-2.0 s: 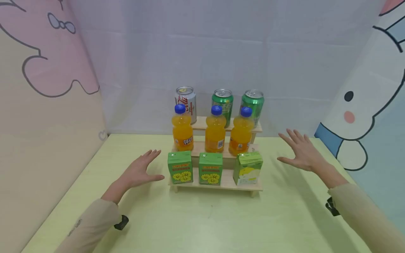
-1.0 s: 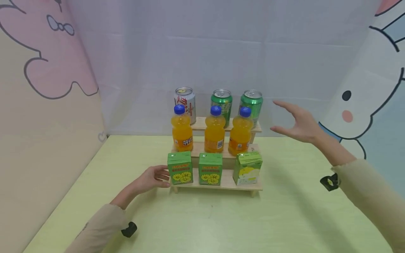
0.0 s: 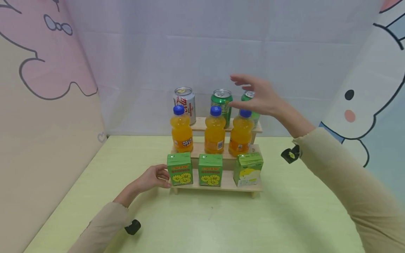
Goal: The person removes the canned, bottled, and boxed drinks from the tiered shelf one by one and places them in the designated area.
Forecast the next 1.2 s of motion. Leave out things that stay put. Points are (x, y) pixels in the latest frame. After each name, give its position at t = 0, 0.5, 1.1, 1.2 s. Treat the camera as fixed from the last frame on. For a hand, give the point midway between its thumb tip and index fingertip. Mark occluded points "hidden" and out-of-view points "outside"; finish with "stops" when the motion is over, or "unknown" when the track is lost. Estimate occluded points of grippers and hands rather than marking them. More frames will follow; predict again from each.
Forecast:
right hand: (229, 91) (209, 88) (194, 86) (192, 86)

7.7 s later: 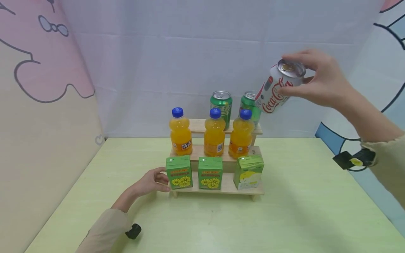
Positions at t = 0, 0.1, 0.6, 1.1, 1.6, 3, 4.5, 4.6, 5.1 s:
silver Coca-Cola can: (278, 87) (281, 90) (291, 107) (287, 121) (281, 133) (272, 148) (273, 151) stops
right hand: (281, 75) (283, 79) (293, 97) (288, 112) (281, 124) (271, 140) (271, 143) (271, 143) (275, 136)

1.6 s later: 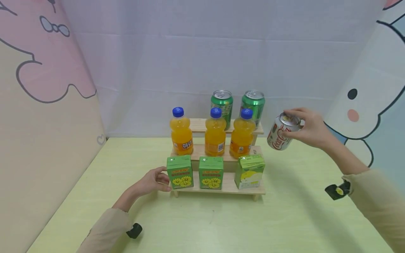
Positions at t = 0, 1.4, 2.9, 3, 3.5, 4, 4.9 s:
silver Coca-Cola can: (282, 132) (273, 148) (274, 151) stops
right hand: (282, 123) (272, 140) (273, 143) (272, 143) (276, 136) (281, 118) (254, 87)

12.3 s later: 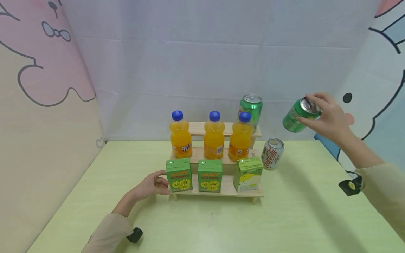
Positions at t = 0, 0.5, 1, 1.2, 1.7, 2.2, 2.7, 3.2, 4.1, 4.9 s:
green Sprite can: (301, 115) (305, 128) (303, 140) (303, 143) (300, 151) (298, 156) (296, 159) stops
right hand: (302, 109) (307, 122) (305, 133) (304, 135) (301, 142) (298, 148) (295, 150) (295, 151) (296, 152) (291, 135)

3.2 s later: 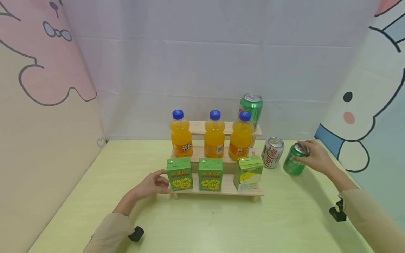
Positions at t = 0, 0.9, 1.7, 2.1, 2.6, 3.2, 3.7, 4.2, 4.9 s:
right hand: (296, 150) (296, 151) (291, 134) (280, 124) (270, 110) (256, 101) (250, 101) stops

